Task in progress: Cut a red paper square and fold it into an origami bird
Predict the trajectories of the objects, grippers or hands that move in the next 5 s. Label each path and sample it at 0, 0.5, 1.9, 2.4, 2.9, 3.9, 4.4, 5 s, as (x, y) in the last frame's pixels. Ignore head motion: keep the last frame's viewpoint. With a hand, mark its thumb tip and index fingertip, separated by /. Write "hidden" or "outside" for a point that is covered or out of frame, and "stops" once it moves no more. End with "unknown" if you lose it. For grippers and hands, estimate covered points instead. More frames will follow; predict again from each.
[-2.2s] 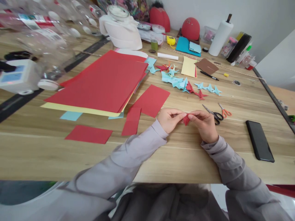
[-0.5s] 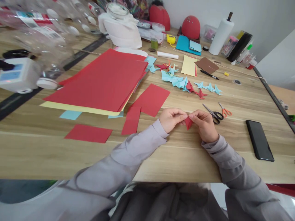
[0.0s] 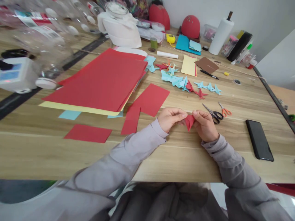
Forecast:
left hand: (190, 115)/(187, 117) (190, 117)/(187, 111) (186, 121)/(187, 114) (189, 118)/(184, 116) (186, 119)/(187, 116) (185, 116)/(191, 112) (186, 118)/(186, 117) (186, 116)/(188, 118)
right hand: (192, 111)/(193, 121) (195, 108)/(190, 115) (191, 112)/(190, 116) (189, 113)/(189, 115) (191, 113)/(191, 114) (187, 116)/(187, 116) stops

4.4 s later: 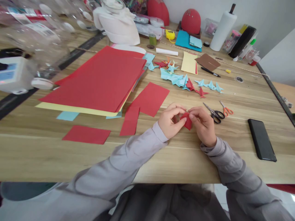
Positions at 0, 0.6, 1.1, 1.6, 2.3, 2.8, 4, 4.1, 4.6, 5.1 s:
folded red origami paper: (187, 120) (187, 119) (186, 118) (185, 117) (188, 116) (188, 117) (187, 116) (187, 116) (189, 116) (186, 114)
left hand: (187, 119)/(186, 118) (186, 117)/(189, 118) (185, 114)/(187, 115) (185, 112)/(183, 112) (187, 114)/(186, 109) (191, 122)/(190, 113) (192, 121)/(188, 113) (193, 122)/(188, 113) (192, 125)/(190, 112) (187, 116)/(187, 109)
right hand: (190, 115)/(187, 117) (189, 116)/(189, 117) (188, 117)/(189, 116) (189, 115)/(190, 115) (192, 116)/(190, 113) (192, 114)/(191, 114) (191, 116)/(191, 114) (192, 116)/(192, 114) (194, 114)/(193, 112) (188, 120)/(188, 109)

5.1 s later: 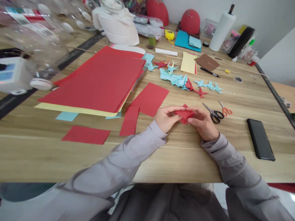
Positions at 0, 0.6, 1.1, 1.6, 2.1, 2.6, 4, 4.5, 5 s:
folded red origami paper: (185, 114) (186, 119) (186, 120) (187, 121) (184, 126) (184, 124) (188, 120) (190, 117) (188, 119)
left hand: (187, 116)/(187, 109) (185, 116)/(188, 114) (183, 116)/(188, 115) unknown
right hand: (187, 120)/(187, 109) (190, 118)/(188, 116) (190, 117)/(189, 114) (189, 116)/(187, 117) (185, 121)/(184, 123) (183, 122)/(184, 122) (187, 116)/(190, 116) (189, 114)/(191, 113) (187, 116)/(190, 115)

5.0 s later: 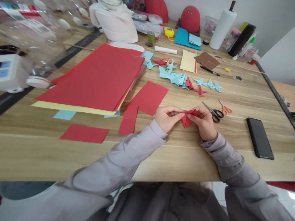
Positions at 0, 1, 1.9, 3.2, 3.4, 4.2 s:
folded red origami paper: (187, 118) (185, 124) (184, 124) (185, 127) (185, 127) (188, 120)
left hand: (188, 114)/(185, 112) (193, 125)/(195, 118) (187, 111)/(192, 115) (190, 116)/(192, 118) (191, 118)/(191, 119) (188, 118)/(189, 114)
right hand: (186, 115)/(189, 114) (181, 124)/(186, 121) (181, 123)/(184, 121) (181, 123)/(184, 124) (182, 124)/(184, 125) (185, 120)/(185, 118)

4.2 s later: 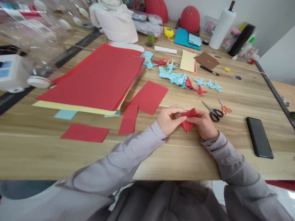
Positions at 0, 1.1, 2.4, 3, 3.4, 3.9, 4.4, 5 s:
folded red origami paper: (188, 120) (187, 119) (184, 110) (183, 114) (186, 119) (188, 122) (189, 119) (183, 119)
left hand: (188, 117)/(189, 113) (188, 117)/(187, 113) (184, 108)/(180, 107) (185, 111)/(182, 110) (185, 115)/(188, 110) (184, 114)/(185, 113) (182, 104)/(178, 105) (189, 114)/(185, 115)
right hand: (185, 119)/(185, 118) (185, 117)/(186, 117) (190, 110)/(188, 114) (185, 115)/(187, 116) (186, 117)/(188, 116) (188, 120)/(188, 117) (190, 118)/(189, 115) (182, 120)/(185, 117)

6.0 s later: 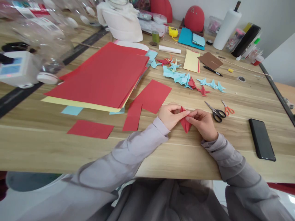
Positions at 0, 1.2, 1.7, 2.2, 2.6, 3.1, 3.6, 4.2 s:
folded red origami paper: (185, 120) (186, 120) (186, 121) (184, 120) (186, 117) (186, 112) (189, 115) (190, 117)
left hand: (191, 112)/(187, 113) (183, 101)/(186, 111) (185, 107)/(185, 113) (187, 106)/(182, 113) (191, 112)/(188, 113) (190, 112)/(186, 110) (195, 115)/(191, 116) (194, 119)/(190, 118)
right hand: (186, 118)/(188, 119) (186, 117)/(188, 118) (186, 117)/(188, 117) (182, 122)/(184, 123) (183, 124)/(188, 121) (190, 113)/(192, 115) (189, 113)/(190, 113) (198, 106)/(196, 121)

